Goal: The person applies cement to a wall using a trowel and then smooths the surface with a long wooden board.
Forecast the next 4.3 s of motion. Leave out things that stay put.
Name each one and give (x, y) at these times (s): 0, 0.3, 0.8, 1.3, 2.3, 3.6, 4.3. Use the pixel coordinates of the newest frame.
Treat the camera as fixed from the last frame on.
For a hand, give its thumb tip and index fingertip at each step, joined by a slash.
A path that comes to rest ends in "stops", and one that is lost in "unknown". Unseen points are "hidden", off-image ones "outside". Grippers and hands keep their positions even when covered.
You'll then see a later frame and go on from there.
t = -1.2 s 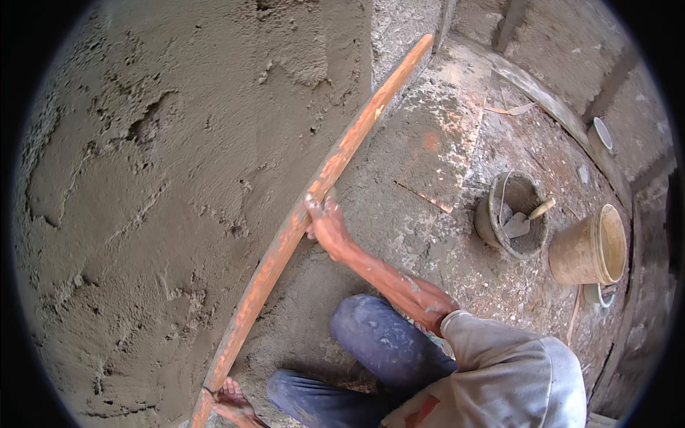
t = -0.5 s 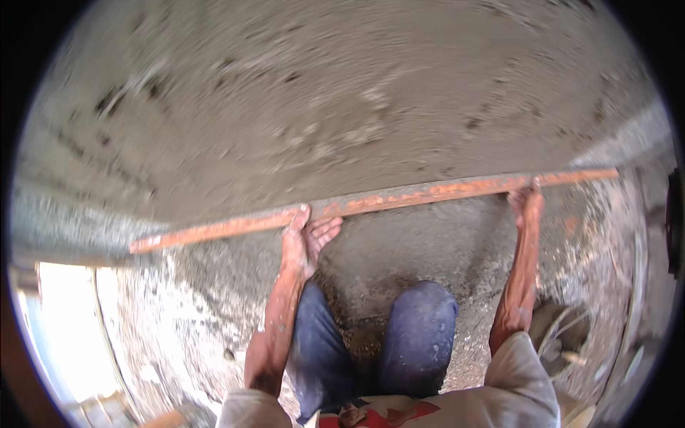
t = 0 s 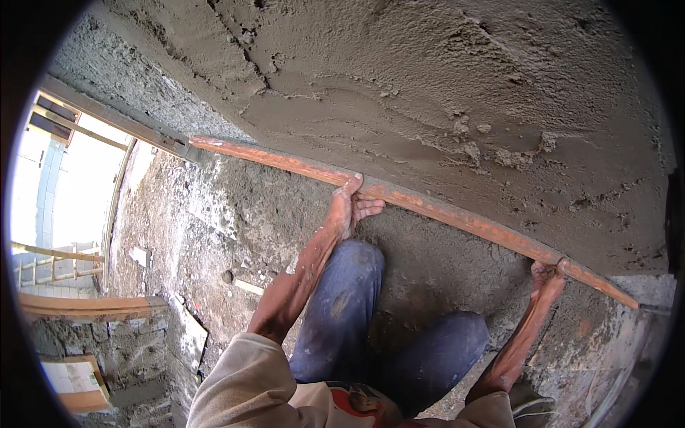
long wooden board: (417, 203) (412, 191) (419, 199) (414, 176) (394, 192) (483, 214) (619, 244)
left hand: (359, 173)/(372, 186) (346, 161)/(360, 173) (371, 174)/(384, 188) (410, 175)/(419, 188) (346, 170)/(355, 183) (288, 155)/(291, 163) (525, 184)/(520, 193)
right hand: (563, 259)/(554, 254) (566, 256)/(555, 253) (576, 263)/(569, 258) (615, 268)/(608, 264) (561, 252)/(554, 249) (511, 225)/(505, 227) unknown

